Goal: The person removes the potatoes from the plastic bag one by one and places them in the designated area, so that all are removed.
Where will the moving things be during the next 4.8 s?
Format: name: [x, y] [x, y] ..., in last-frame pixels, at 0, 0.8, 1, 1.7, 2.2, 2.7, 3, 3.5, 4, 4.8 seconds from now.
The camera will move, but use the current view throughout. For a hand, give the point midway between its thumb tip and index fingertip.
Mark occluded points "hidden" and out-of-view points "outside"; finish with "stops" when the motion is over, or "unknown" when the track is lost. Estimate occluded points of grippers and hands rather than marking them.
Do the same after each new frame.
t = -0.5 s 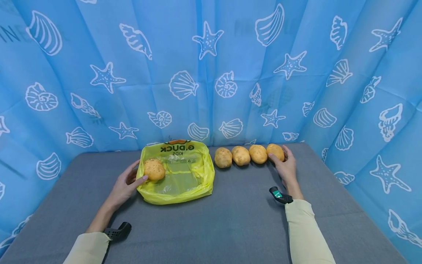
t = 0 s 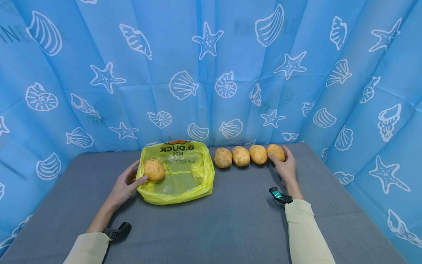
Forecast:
right hand: [282, 149] [281, 149] [283, 148] [277, 137] [257, 134] [239, 140] [222, 146] [187, 155] [167, 158] [156, 163]

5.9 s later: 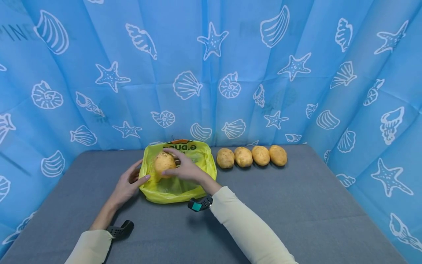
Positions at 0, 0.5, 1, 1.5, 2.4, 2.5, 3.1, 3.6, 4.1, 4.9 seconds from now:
round yellow potato: [165, 164] [185, 156] [216, 151] [240, 149] [292, 143] [296, 144] [299, 152] [296, 156] stops
right hand: [167, 161] [188, 155] [220, 150] [246, 146] [298, 139] [302, 140] [306, 147] [303, 152] stops

